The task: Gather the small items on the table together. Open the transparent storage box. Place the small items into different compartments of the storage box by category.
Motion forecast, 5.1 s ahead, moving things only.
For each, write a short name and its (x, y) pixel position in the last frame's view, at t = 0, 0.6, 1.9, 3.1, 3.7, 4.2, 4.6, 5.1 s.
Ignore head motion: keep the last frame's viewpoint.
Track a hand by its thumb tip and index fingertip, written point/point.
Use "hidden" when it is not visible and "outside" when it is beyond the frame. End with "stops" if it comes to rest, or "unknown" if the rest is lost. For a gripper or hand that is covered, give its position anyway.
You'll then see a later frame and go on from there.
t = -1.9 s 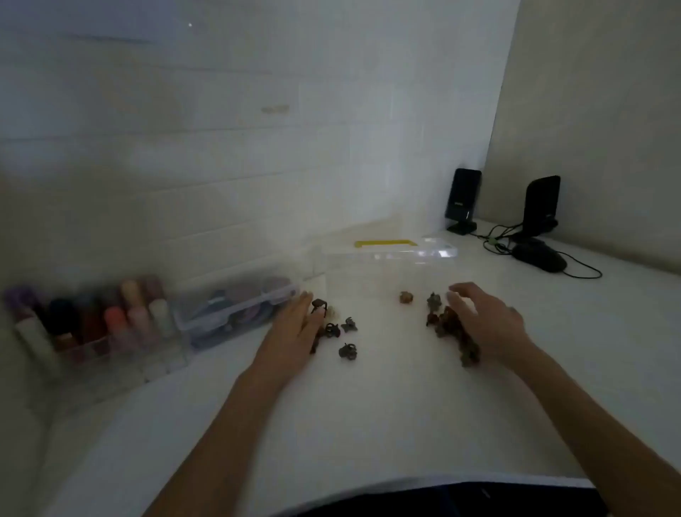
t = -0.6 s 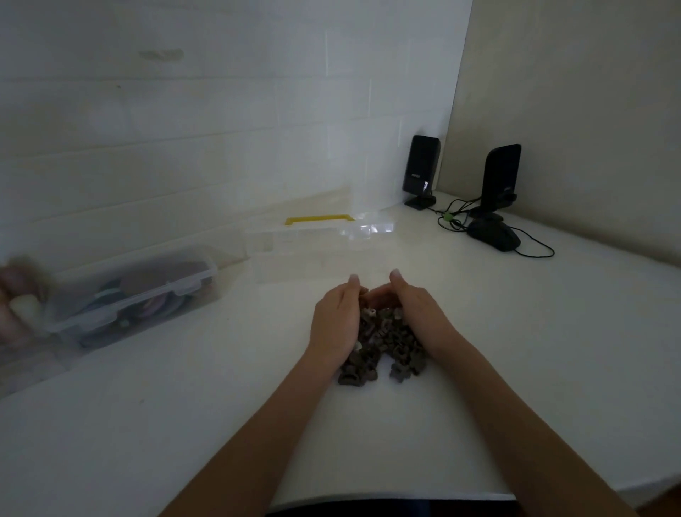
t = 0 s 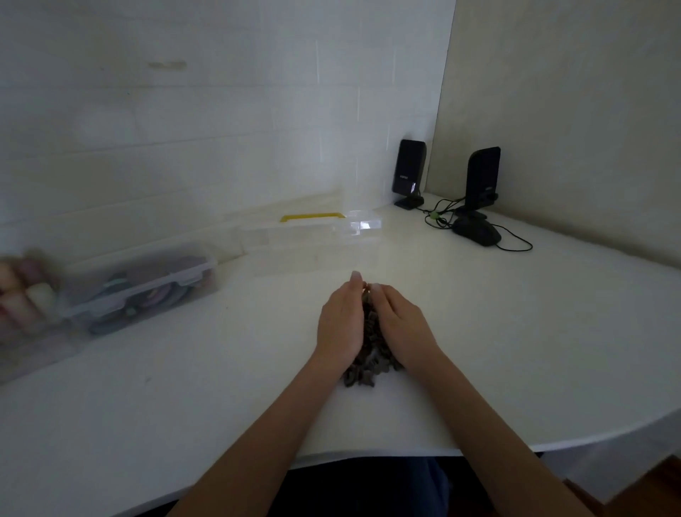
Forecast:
clear storage box with yellow handle: (312, 241) (312, 241) (282, 249) (313, 240) (324, 232) stops
cream square hair clip: hidden (346, 320) (346, 320) (340, 322) (299, 252) (263, 273) stops
left hand: (354, 272)/(375, 292) (311, 275)/(317, 273) (230, 195)/(233, 212) (242, 222)/(257, 237) (261, 210)/(266, 220) (261, 209)/(268, 222) (257, 208)/(269, 224) (255, 210)/(269, 223)
right hand: (374, 285)/(358, 286) (349, 263)/(342, 251) (326, 268)/(324, 264) (322, 322)/(338, 311) (299, 264)/(308, 257) (292, 267)/(288, 256) (326, 296)/(316, 280) (319, 296)/(313, 279)

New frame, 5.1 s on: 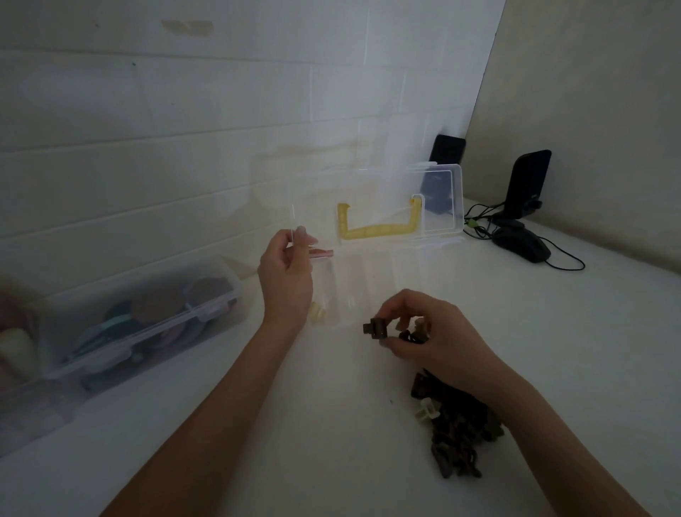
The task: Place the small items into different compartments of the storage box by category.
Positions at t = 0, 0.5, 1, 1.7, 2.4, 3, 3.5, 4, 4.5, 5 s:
dark brown square hair clip: (376, 328) (321, 294) (325, 306) stops
dark brown square hair clip: (409, 337) (409, 337) (409, 337) (390, 335) (314, 297) stops
dark brown claw hair clip: hidden hidden hidden hidden hidden (417, 341) (408, 340) (378, 312) (327, 281) (317, 316)
right hand: (384, 341)/(380, 322) (331, 295)/(329, 290) (399, 314)/(397, 312) (389, 343)/(389, 330) (343, 293)/(345, 283) (416, 334)/(409, 323) (410, 341)/(414, 340) (377, 326)/(378, 284) (339, 293)/(334, 287) (431, 339)/(423, 332)

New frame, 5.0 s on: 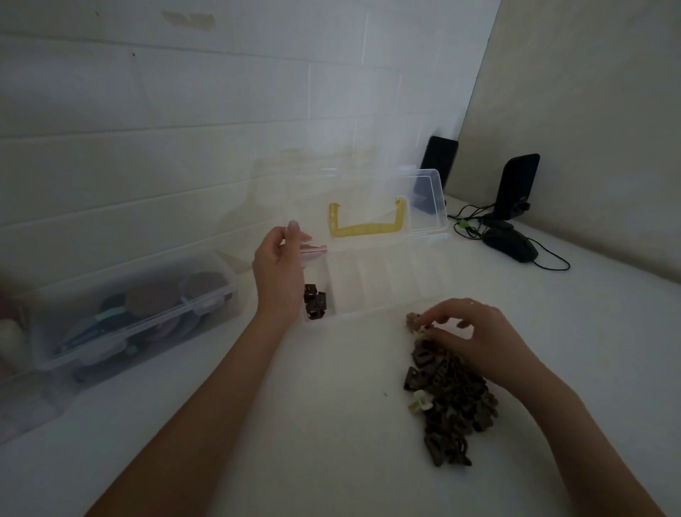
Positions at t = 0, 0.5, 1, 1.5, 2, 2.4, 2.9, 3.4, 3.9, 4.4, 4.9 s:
tan small hair clip: (413, 321) (413, 321) (384, 333) (351, 287) (342, 307) stops
cream small hair clip: hidden (421, 336) (403, 318) (384, 299) (364, 279) (372, 291) (369, 297) (366, 304) stops
gray-brown small hair clip: hidden hidden hidden hidden (391, 341) (391, 341) (391, 341) (391, 341) (392, 326) (391, 298) (391, 298)
right hand: (424, 334)/(416, 327) (423, 320)/(412, 306) (381, 334)/(387, 330) (352, 293)/(360, 290) (350, 285)/(353, 257) (367, 301)/(373, 283) (381, 284)/(380, 275) (400, 331)/(388, 319) (391, 317)/(386, 311) (404, 283)/(402, 281) (403, 347)/(385, 334)

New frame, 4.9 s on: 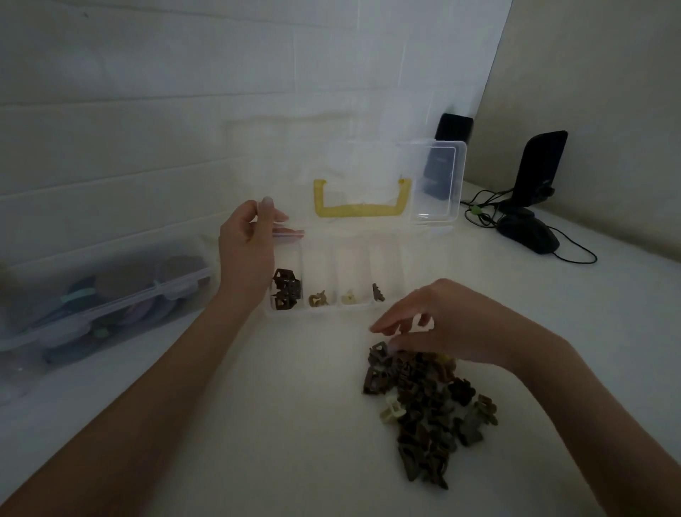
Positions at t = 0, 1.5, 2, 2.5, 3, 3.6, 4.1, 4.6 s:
dark brown square hair clip: (376, 381) (376, 381) (354, 350) (351, 298) (291, 264) hidden hidden hidden
reddish-brown small hair clip: hidden hidden (394, 347) (394, 347) (394, 347) (394, 347) (392, 349) (416, 276)
left hand: (263, 198)/(282, 218) (264, 197)/(282, 220) (263, 198)/(283, 220) (267, 199)/(290, 218) (267, 202)/(290, 218) (271, 218)/(293, 228) (262, 211)/(289, 234) (265, 209)/(278, 230)
right hand: (385, 343)/(366, 328) (363, 357)/(339, 343) (360, 358)/(334, 332) (350, 309)/(355, 288) (323, 277)/(318, 272) (405, 331)/(387, 323) (398, 341)/(377, 341) (420, 283)/(422, 276)

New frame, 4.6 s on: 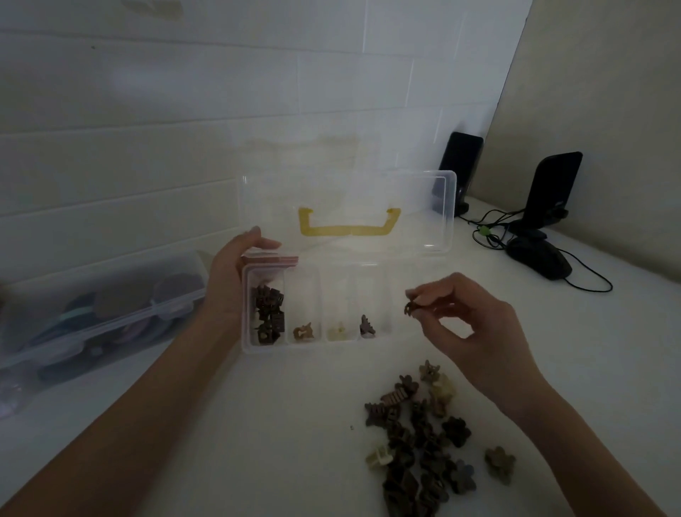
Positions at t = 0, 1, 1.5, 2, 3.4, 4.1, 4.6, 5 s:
reddish-brown small hair clip: (412, 307) (392, 336) stops
brown flower hair clip: (406, 386) (406, 386) (403, 368) (296, 293) (319, 282) (295, 324) stops
pinkish-tan hair clip: (393, 398) (393, 398) (393, 398) (393, 398) (393, 398) (393, 398) (385, 370) (393, 320)
right hand: (416, 314)/(417, 308) (397, 378)/(379, 354) (398, 381)/(398, 364) (298, 306)/(296, 282) (327, 292)/(331, 280) (397, 375)/(369, 364) (394, 369)/(397, 361) (411, 319)/(406, 312)

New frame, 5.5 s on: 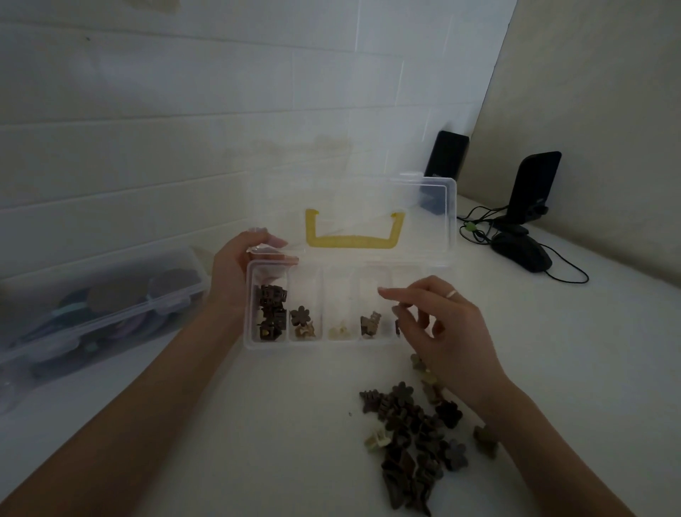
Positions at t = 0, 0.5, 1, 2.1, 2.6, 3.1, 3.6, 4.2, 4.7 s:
clear storage box with yellow handle: (350, 262) (347, 263) (346, 260) (352, 262) (347, 263) (338, 260) stops
gray-brown star hair clip: (370, 400) (369, 398) (380, 345) (416, 291) (412, 293) (431, 287) (411, 314) (411, 314) hidden
taupe claw hair clip: hidden hidden (385, 390) (385, 390) (385, 390) (385, 390) (385, 390) (383, 365) (387, 336)
left hand: (276, 231)/(279, 247) (269, 232)/(281, 249) (267, 233)/(279, 247) (269, 231)/(282, 245) (270, 238)/(274, 246) (256, 236)/(262, 243) stops
right hand: (397, 310)/(378, 293) (364, 406)/(352, 385) (378, 346)/(377, 342) (413, 304)/(407, 269) (408, 309)/(411, 284) (427, 298)/(426, 281) (389, 349)/(385, 350) (373, 386)/(385, 362) (382, 346)/(369, 323)

